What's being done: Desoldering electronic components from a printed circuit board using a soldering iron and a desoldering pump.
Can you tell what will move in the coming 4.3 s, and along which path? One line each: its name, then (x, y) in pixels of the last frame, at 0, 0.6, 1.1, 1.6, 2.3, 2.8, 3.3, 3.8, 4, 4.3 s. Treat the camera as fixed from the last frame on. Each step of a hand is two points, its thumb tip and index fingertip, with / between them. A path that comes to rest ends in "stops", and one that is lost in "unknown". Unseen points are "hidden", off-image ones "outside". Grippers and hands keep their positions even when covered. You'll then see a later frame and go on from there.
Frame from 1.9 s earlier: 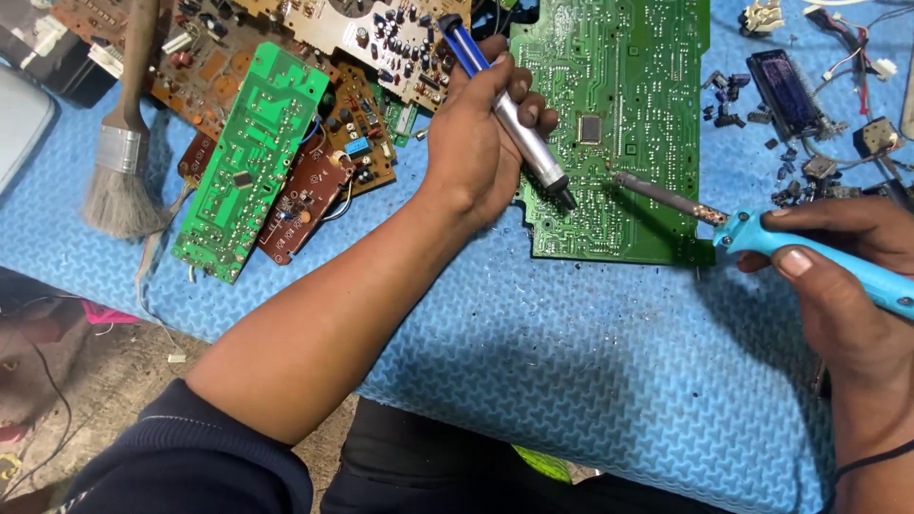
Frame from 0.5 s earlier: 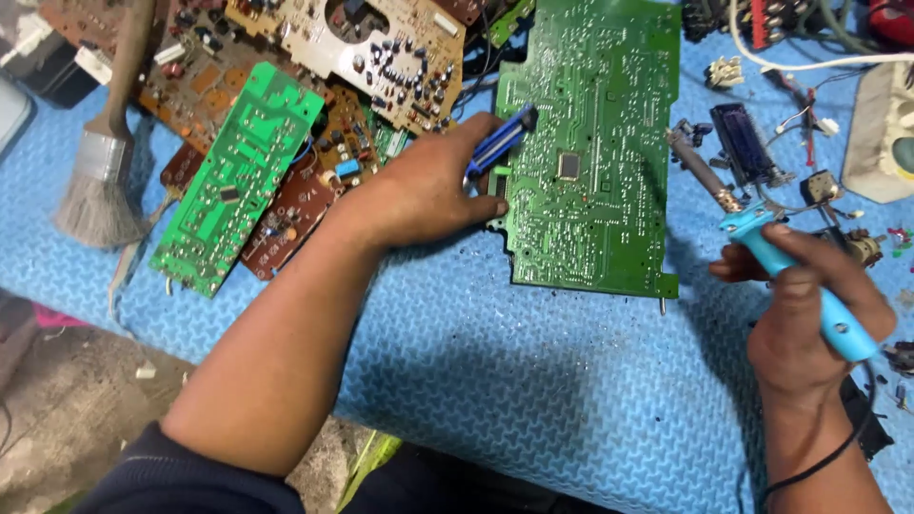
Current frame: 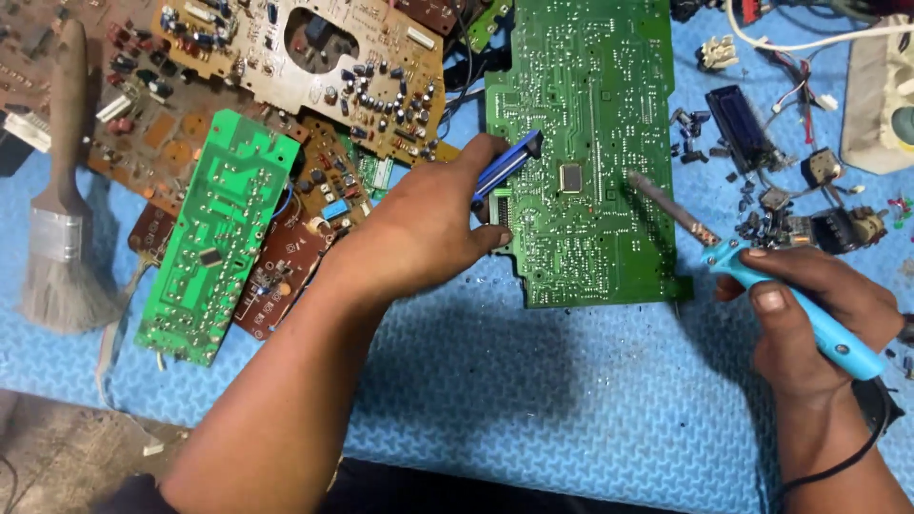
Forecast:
light blue soldering iron: (751, 276) (728, 293) (709, 300) (702, 318) (700, 321) (702, 322) (699, 320) stops
blue and silver desoldering pump: (477, 191) (469, 176) (471, 174) (470, 175) (459, 145) (459, 131) (427, 132) (499, 143) stops
left hand: (500, 238)/(503, 159) (494, 238)/(494, 140) (500, 236)/(496, 147) (499, 238)/(495, 150) (509, 155)/(492, 83) (424, 42)/(497, 98) (378, 50)/(394, 81) (519, 103)/(516, 93) (531, 107)/(525, 83) (527, 104)/(527, 80)
right hand: (759, 285)/(750, 255) (769, 287)/(737, 277) (732, 295)/(707, 276) (700, 326)/(692, 302) (696, 329)/(684, 305) (698, 335)/(687, 307) (699, 333)/(686, 307) (697, 332)/(687, 305) (696, 333)/(685, 304) (688, 337)/(678, 311)

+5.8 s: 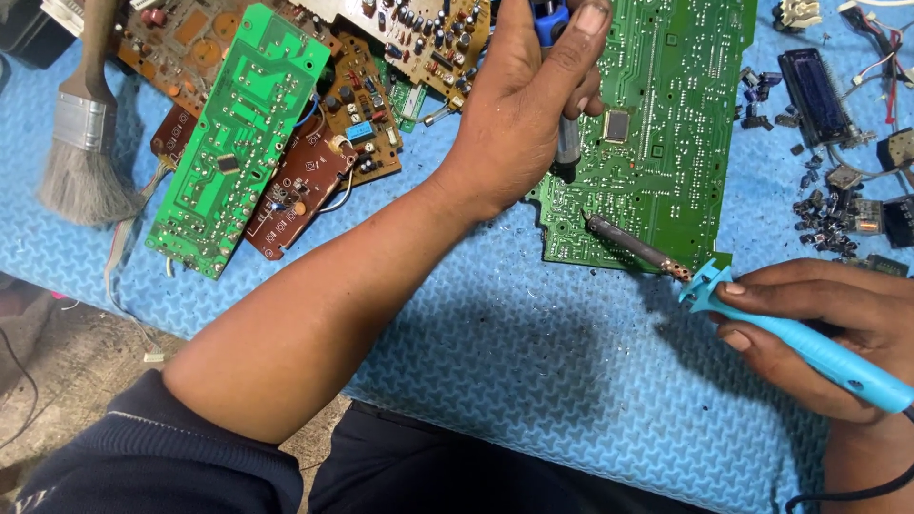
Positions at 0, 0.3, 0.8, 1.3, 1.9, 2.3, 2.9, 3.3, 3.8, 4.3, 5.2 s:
light blue soldering iron: (743, 307) (739, 309) (741, 309) (729, 326) (736, 317) (729, 323) (731, 323) (733, 321) (733, 319) (751, 309) (756, 296)
blue and silver desoldering pump: (557, 69) (557, 70) (557, 71) (558, 71) (557, 69) (553, 70) (569, 86) (575, 92) (587, 101) (552, 90) (529, 91)
left hand: (593, 23)/outside (590, 25)/outside (596, 23)/outside (594, 23)/outside (595, 25)/outside (586, 22)/outside (610, 43)/(608, 38) (613, 53)/(622, 47) (632, 75)/(634, 67) (576, 38)/(584, 15) (524, 19)/(535, 32)
right hand: (731, 330)/(726, 291) (728, 343)/(717, 302) (727, 334)/(724, 290) (702, 356)/(708, 314) (717, 349)/(711, 299) (707, 357)/(707, 314) (715, 360)/(706, 305) (712, 355)/(708, 308) (713, 355)/(706, 301) (734, 336)/(734, 291) (740, 317)/(740, 277)

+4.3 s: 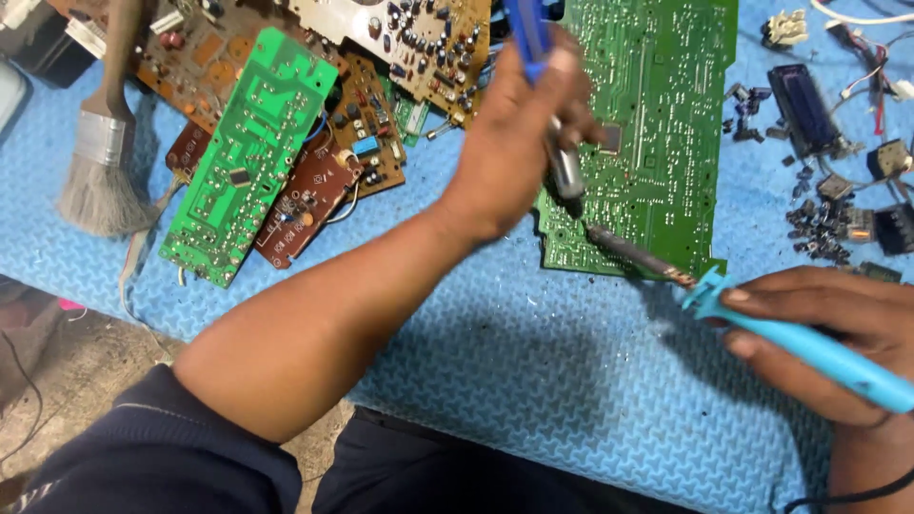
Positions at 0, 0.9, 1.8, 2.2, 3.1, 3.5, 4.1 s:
blue and silver desoldering pump: (548, 106) (526, 107) (526, 108) (526, 108) (497, 102) (478, 89) (559, 100)
left hand: (570, 57)/(578, 37) (521, 40)/(532, 53) (524, 43)/(530, 55) (525, 46)/(531, 55) outside/(495, 85) outside/(454, 42) (594, 67)/(591, 47)
right hand: (730, 342)/(729, 298) (735, 323)/(735, 284) (728, 328)/(728, 291) (725, 331)/(719, 292) stops

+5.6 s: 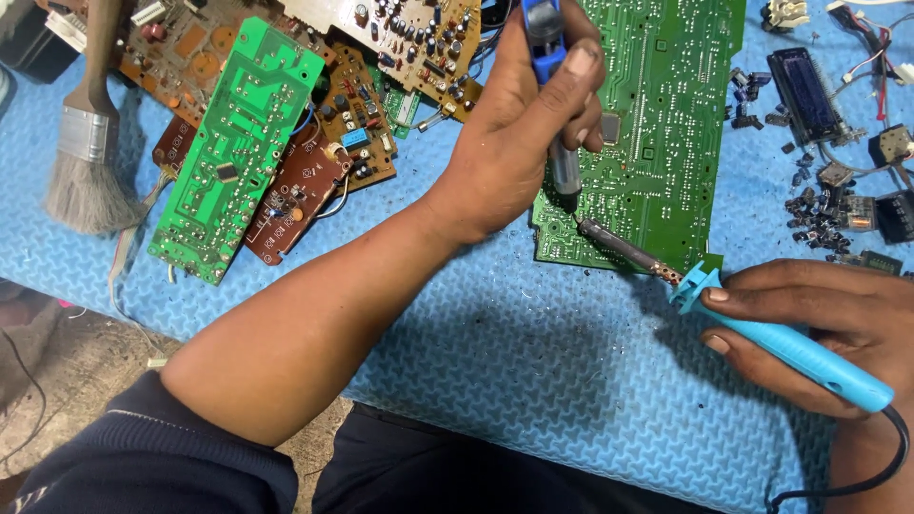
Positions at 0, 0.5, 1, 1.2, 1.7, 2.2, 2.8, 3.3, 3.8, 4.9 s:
light blue soldering iron: (731, 311) (732, 310) (730, 312) (732, 320) (761, 292) (754, 292) (752, 292) (751, 292) (743, 304) (738, 311)
blue and silver desoldering pump: (554, 97) (564, 104) (596, 131) (565, 105) (522, 94) (518, 96) (518, 96) (516, 97) (520, 97) (538, 89)
left hand: (587, 60)/(596, 41) (601, 75)/(608, 62) (641, 140)/(639, 132) (592, 80)/(598, 53) (518, 30)/(529, 34) (510, 33)/(523, 39) (512, 32)/(522, 39) (513, 31)/(522, 40) (517, 31)/(523, 40) (559, 38)/outside
right hand: (715, 342)/(708, 295) (713, 337)/(709, 295) (713, 345)/(704, 297) (716, 344)/(714, 306) (753, 313)/(759, 267) (743, 313)/(745, 269) (739, 315)/(743, 271) (739, 312)/(742, 271) (727, 325)/(725, 286) (725, 336)/(720, 292)

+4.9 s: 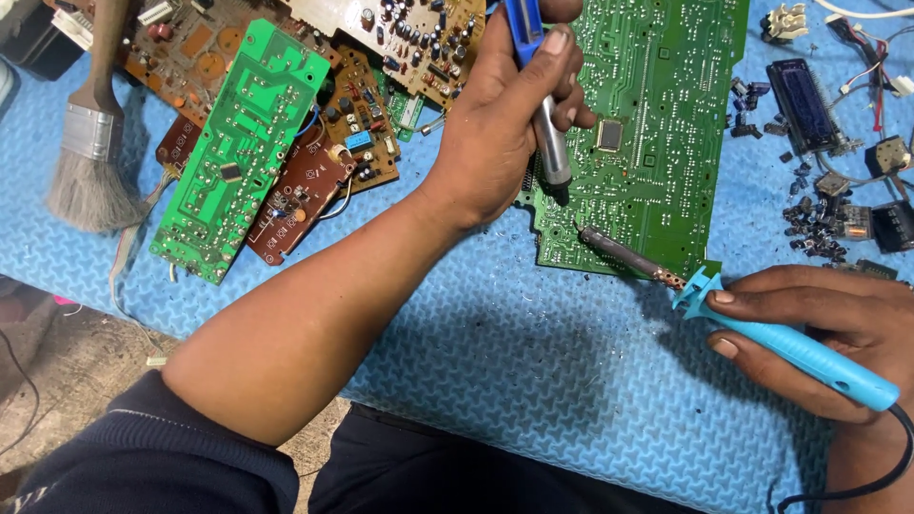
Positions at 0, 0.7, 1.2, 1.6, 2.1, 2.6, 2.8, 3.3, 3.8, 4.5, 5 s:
blue and silver desoldering pump: (540, 94) (552, 94) (478, 78) (490, 79) (544, 89) stops
left hand: (561, 44)/(574, 2) (586, 66)/(593, 46) outside/(477, 71) outside/(493, 40) (580, 53)/(574, 25) (582, 58)/(577, 15) (580, 58)/(575, 12) (581, 57)/(577, 11) (584, 61)/(581, 9) (581, 64)/(578, 11) (581, 64)/(582, 17)
right hand: (721, 340)/(717, 297) (718, 338)/(714, 297) (717, 342)/(718, 297) (719, 339)/(719, 295) (713, 344)/(713, 298) (728, 332)/(726, 287) (729, 325)/(733, 284) (729, 326)/(730, 281) (725, 325)/(723, 285) (722, 329)/(716, 288) (721, 329)/(712, 291)

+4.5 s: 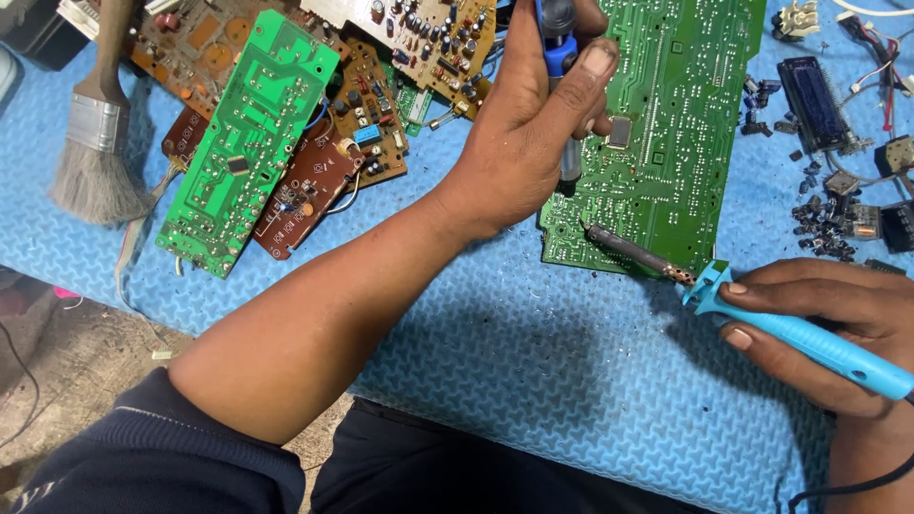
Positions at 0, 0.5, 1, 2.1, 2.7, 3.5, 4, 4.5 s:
left hand: (599, 60)/(597, 6) (600, 60)/(601, 12) (598, 60)/(598, 14) (602, 59)/(601, 21) (612, 53)/(603, 35) (615, 54)/(609, 39) (616, 60)/(612, 41) (587, 36)/(583, 1)

